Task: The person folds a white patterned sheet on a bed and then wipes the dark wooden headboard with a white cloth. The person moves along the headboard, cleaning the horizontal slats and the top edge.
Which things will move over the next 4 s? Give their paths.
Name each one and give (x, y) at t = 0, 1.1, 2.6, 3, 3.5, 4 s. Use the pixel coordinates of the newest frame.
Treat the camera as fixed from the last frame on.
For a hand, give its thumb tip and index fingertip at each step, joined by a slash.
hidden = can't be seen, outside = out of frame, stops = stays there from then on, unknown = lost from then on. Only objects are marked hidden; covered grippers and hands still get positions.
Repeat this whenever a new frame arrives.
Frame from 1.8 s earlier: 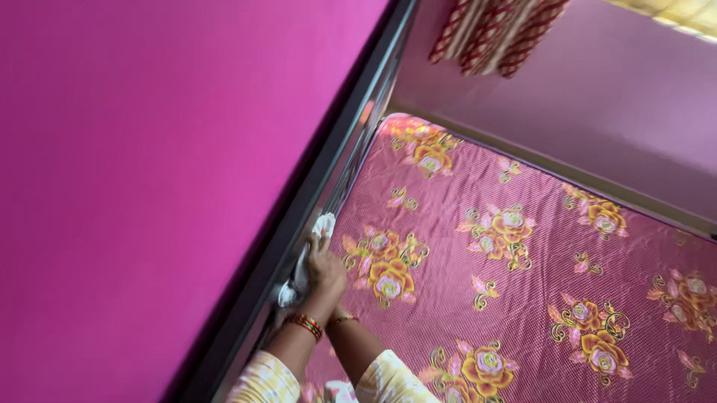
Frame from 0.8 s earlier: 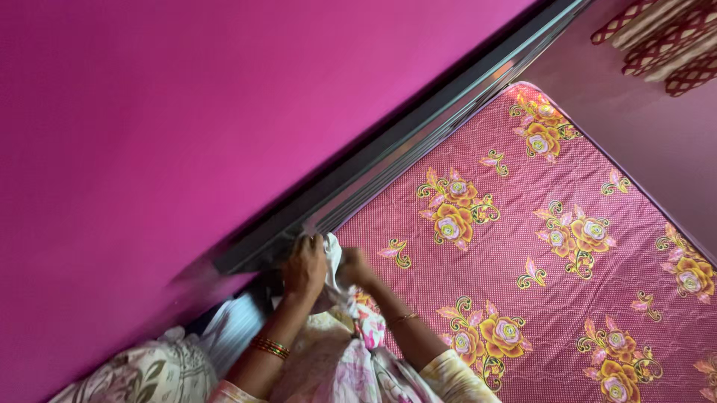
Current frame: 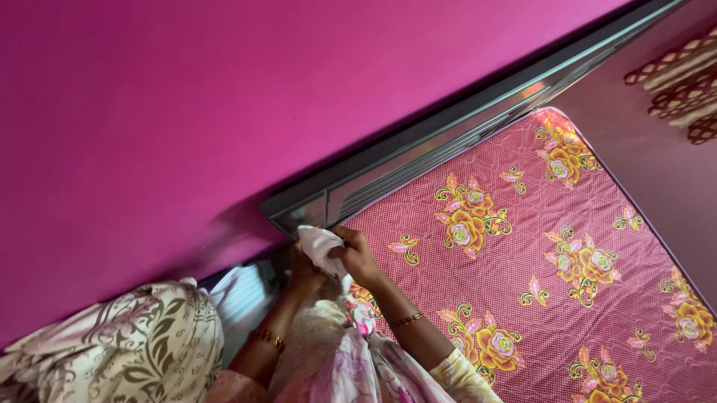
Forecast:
white cleaning cloth: (322, 249) (347, 219) (355, 104) (320, 89) (336, 117) (336, 122)
left hand: (331, 268)/(328, 250) (338, 236)/(342, 211) (332, 133)/(333, 114) (310, 107)/(305, 86) (326, 137)/(314, 112) (324, 136)/(327, 118)
right hand: (335, 247)/(324, 238) (355, 223)/(358, 208) (378, 106)/(378, 90) (347, 86)/(339, 72) (357, 120)/(351, 101) (357, 125)/(348, 110)

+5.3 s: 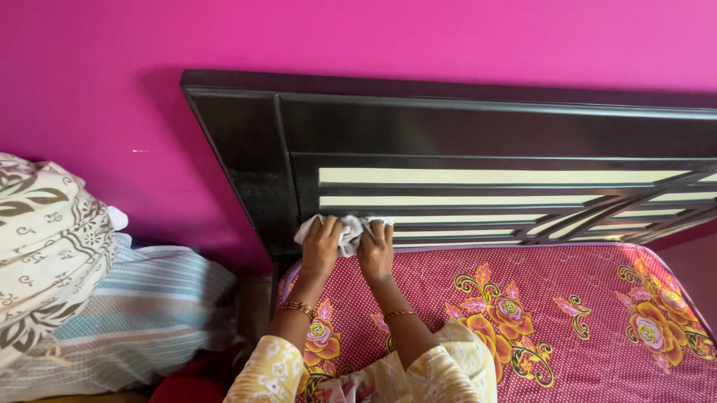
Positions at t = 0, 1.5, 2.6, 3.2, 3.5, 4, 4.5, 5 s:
white cleaning cloth: (348, 233) (312, 258) (234, 203) (266, 268) (287, 264) (232, 180) (218, 179) (276, 252)
left hand: (337, 228)/(337, 223) (297, 270)/(291, 256) (252, 216)/(202, 190) (286, 270)/(255, 259) (293, 267)/(287, 262) (261, 194)/(210, 177) (231, 201)/(212, 171) (282, 259)/(280, 246)
right hand: (366, 230)/(362, 220) (337, 254)/(349, 245) (267, 207)/(252, 183) (297, 272)/(267, 260) (298, 280)/(278, 269) (264, 182)/(240, 151) (255, 193)/(246, 161) (300, 253)/(284, 243)

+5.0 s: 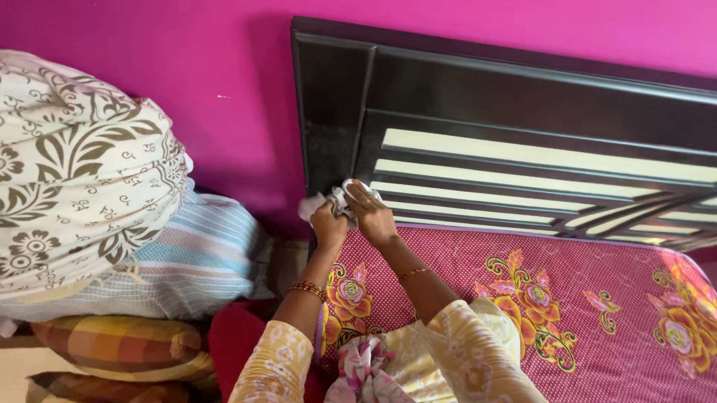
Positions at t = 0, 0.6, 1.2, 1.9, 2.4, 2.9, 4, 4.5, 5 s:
white cleaning cloth: (337, 201) (433, 49) (390, 157) (384, 191) (378, 215) (375, 224) (450, 161) (441, 179) (432, 200)
left hand: (340, 210)/(340, 197) (422, 81)/(447, 32) (386, 171)/(394, 153) (374, 209)/(386, 195) (369, 234)/(378, 220) (363, 247)/(370, 234) (435, 174)/(457, 151) (416, 191)/(443, 174) (408, 212)/(431, 197)
right hand: (361, 205)/(348, 193) (451, 80)/(464, 31) (404, 172)/(406, 148) (391, 204)/(393, 191) (385, 228)/(385, 213) (392, 248)/(382, 229) (457, 178)/(476, 149) (442, 190)/(458, 168) (431, 206)/(447, 188)

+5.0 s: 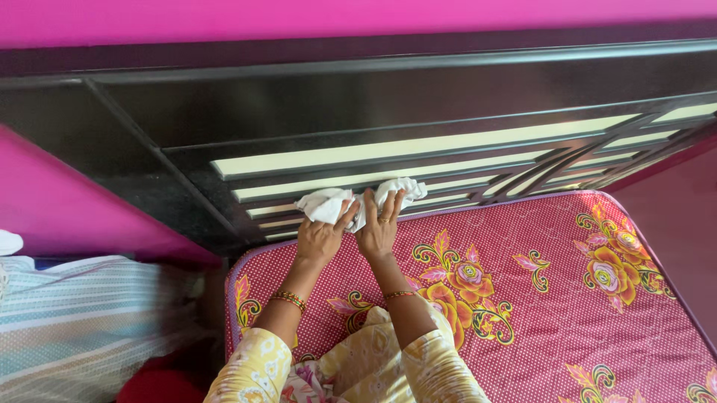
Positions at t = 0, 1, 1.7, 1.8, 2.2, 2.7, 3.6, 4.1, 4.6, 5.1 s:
white cleaning cloth: (358, 205) (349, 233) (371, 216) (405, 211) (478, 194) (325, 216) (502, 174) (321, 187) (446, 162) (573, 136)
left hand: (338, 222)/(357, 202) (347, 244)/(342, 226) (353, 228)/(357, 212) (389, 222)/(393, 210) (457, 208)/(463, 201) (321, 231)/(318, 224) (485, 187)/(494, 170) (331, 190)/(316, 180) (431, 176)/(437, 159) (545, 155)/(554, 144)
right hand: (359, 212)/(369, 191) (368, 242)/(364, 222) (389, 220)/(385, 210) (420, 212)/(420, 199) (487, 191)/(496, 176) (344, 217)/(340, 200) (524, 164)/(531, 154) (344, 193)/(340, 170) (452, 166)/(467, 141) (602, 119)/(620, 108)

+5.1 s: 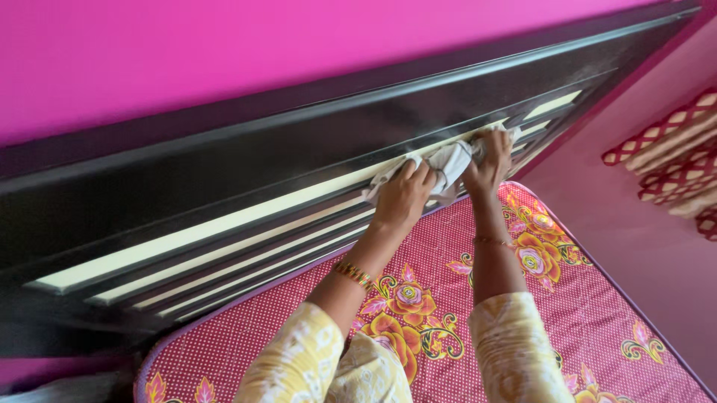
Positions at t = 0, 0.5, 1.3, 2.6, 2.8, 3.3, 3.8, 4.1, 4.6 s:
white cleaning cloth: (446, 166) (363, 196) (159, 126) (437, 74) (402, 91) (295, 179) (258, 243) (297, 247) (336, 244)
left hand: (423, 186)/(429, 174) (343, 208)/(348, 198) (209, 177)/(159, 98) (411, 127)/(435, 37) (382, 147)/(410, 68) (293, 213)/(294, 156) (244, 264)/(235, 235) (284, 273)/(279, 250) (309, 260)/(317, 250)
right hand: (468, 148)/(480, 136) (401, 170)/(421, 156) (184, 159)/(189, 85) (476, 95)/(513, 94) (405, 133)/(412, 125) (300, 181)/(315, 169) (264, 237)/(281, 224) (315, 228)/(329, 221) (350, 221)/(354, 220)

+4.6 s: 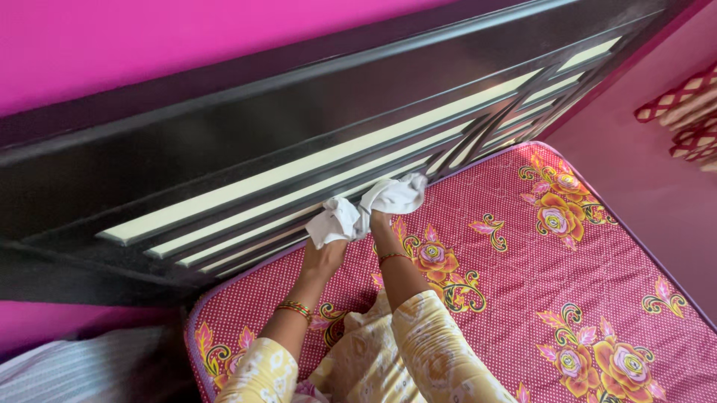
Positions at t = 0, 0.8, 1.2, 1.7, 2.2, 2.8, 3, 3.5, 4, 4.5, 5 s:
white cleaning cloth: (364, 209) (210, 319) (211, 314) (286, 277) (375, 231) (272, 311) (231, 382) outside (143, 278) (194, 308) (218, 316)
left hand: (339, 232)/(346, 220) (206, 342)/(204, 329) (246, 356)/(207, 331) (304, 322)/(278, 292) (369, 280)/(358, 236) (276, 378)/(268, 353) outside/(226, 386) outside (145, 303)/(119, 281) (212, 327)/(184, 302) (226, 320)/(203, 303)
right hand: (375, 182)/(379, 179) (222, 310)/(222, 298) (216, 341)/(216, 315) (292, 283)/(304, 253) (393, 212)/(397, 195) (264, 340)/(259, 313) (226, 393)/(206, 381) outside (165, 304)/(147, 265) (203, 343)/(189, 305) (232, 334)/(228, 310)

